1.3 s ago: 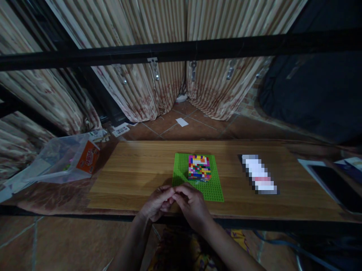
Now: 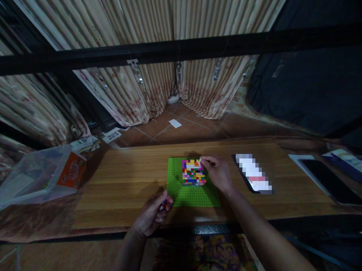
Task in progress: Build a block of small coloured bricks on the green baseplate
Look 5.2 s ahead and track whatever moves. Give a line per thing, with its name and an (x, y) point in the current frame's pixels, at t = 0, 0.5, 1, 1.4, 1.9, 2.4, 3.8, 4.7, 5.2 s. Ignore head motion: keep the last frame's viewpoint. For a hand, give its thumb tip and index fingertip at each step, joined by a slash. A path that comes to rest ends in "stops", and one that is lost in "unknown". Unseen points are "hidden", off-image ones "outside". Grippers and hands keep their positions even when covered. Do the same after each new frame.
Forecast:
handful of small coloured bricks: (164, 205) (164, 205) (163, 207) (164, 211) hidden hidden (164, 212) (152, 200) (152, 201)
small magenta brick: hidden hidden hidden hidden hidden (188, 217) (200, 207) (215, 164) (202, 160)
small pink brick: hidden hidden hidden hidden hidden hidden (170, 201) (157, 193) (157, 193)
left hand: (167, 191)/(170, 202) (168, 192)/(170, 201) (169, 192)/(171, 202) (169, 203)/(173, 203) (182, 216)/(188, 208) unknown
right hand: (203, 160)/(200, 159) (202, 162)/(198, 160) (201, 162)/(197, 160) (204, 172)/(199, 169) (186, 222)/(179, 224) (193, 214)/(189, 219) (203, 208)/(201, 206) (214, 166)/(214, 162) (204, 161)/(201, 156)

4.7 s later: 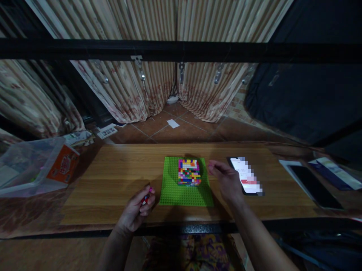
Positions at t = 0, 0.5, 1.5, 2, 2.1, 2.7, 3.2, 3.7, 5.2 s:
small magenta brick: (210, 165) (199, 160) (196, 160) (198, 160) (197, 162) hidden hidden hidden hidden
small pink brick: (152, 190) (152, 190) (152, 191) (155, 192) (154, 193) (156, 195) (161, 196) (176, 194) (192, 162)
left hand: (151, 188)/(153, 193) (151, 187)/(153, 193) (151, 187)/(154, 193) (153, 188)/(156, 193) (153, 188)/(156, 193) (155, 190)/(157, 196) (162, 195)/(159, 204) (164, 194)/(162, 203) (161, 192)/(161, 203)
right hand: (210, 167)/(210, 163) (200, 161)/(198, 156) (197, 160)/(196, 154) (198, 160)/(197, 155) (201, 160)/(200, 156) (169, 198)/(163, 192) (163, 199)/(155, 202) (179, 195)/(174, 194) (195, 165)/(191, 162)

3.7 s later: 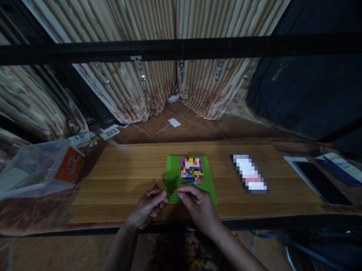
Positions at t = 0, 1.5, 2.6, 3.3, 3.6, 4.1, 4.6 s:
handful of small coloured bricks: hidden hidden hidden hidden hidden (156, 199) (163, 210)
small pink brick: (179, 192) (194, 161) (188, 161) (188, 160) (188, 159) (189, 160) hidden
left hand: (167, 192)/(165, 202) (164, 191)/(164, 201) (163, 191)/(164, 201) (163, 191)/(164, 201) (163, 191)/(164, 201) (159, 187)/(162, 194) (161, 196)/(169, 188)
right hand: (182, 194)/(177, 193) (197, 163)/(193, 161) (191, 162)/(189, 160) (188, 163)/(189, 158) (188, 163)/(189, 158) (190, 163)/(190, 157) (184, 197)/(179, 193)

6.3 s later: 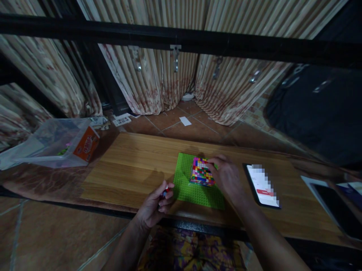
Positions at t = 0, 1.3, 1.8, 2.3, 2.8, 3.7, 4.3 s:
handful of small coloured bricks: (165, 193) (168, 194) (169, 201) (173, 199) hidden hidden (175, 202)
small white brick: hidden hidden hidden (179, 191) (186, 186) (207, 162) (208, 163)
left hand: (166, 182)/(172, 187) (170, 182)/(178, 186) (175, 188)/(174, 196) (179, 189)/(176, 197) (181, 188)/(180, 194) (181, 189)/(184, 194) (180, 188)/(185, 194)
right hand: (209, 163)/(207, 165) (207, 172)/(202, 167) (178, 191)/(172, 191) (182, 191)/(179, 192) (191, 188)/(185, 187) (210, 161)/(208, 163) (211, 166)/(207, 165)

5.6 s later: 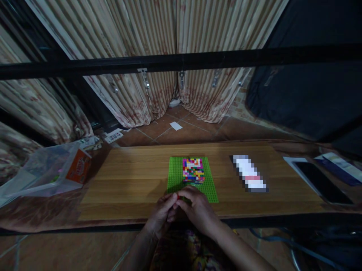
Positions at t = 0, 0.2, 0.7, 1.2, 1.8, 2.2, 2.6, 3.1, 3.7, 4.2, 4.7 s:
small red brick: (179, 196) (178, 197) (179, 196) (190, 183) (198, 163) (200, 160) (197, 160) (198, 160) hidden hidden hidden
left hand: (177, 193)/(175, 203) (176, 193)/(176, 204) (179, 196)/(177, 204) (175, 193)/(182, 199) (175, 193)/(181, 199) (175, 193)/(181, 199) (175, 192)/(181, 199) (170, 189)/(179, 195) (163, 188)/(176, 186) (167, 190)/(175, 189) (179, 196)/(181, 205)
right hand: (178, 200)/(175, 203) (178, 200)/(175, 203) (181, 198)/(177, 199) (193, 185)/(190, 184) (200, 162)/(198, 163) (197, 162)/(198, 159) (195, 162)/(196, 158) (197, 162)/(198, 157) (175, 210)/(169, 207) (178, 205)/(173, 206) (183, 200)/(179, 203)

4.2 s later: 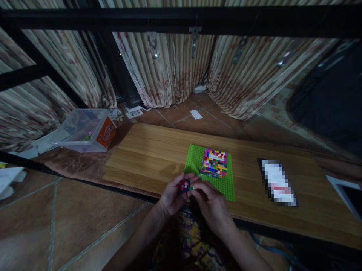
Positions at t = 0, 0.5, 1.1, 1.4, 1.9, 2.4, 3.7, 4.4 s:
small white brick: hidden (199, 187) (218, 177) (229, 156) (224, 152) (228, 151) hidden hidden
left hand: (185, 174)/(193, 176) (199, 184)/(198, 192) (195, 179)/(193, 186) (185, 172)/(183, 178) (186, 172)/(185, 177) (185, 172)/(185, 177) (187, 175)/(187, 179) (188, 179)/(184, 188)
right hand: (196, 191)/(190, 191) (202, 188)/(197, 189) (221, 179)/(217, 177) (232, 159)/(227, 157) (225, 154)/(222, 155) (229, 154)/(228, 152) (227, 168)/(221, 164) (191, 183)/(187, 180)

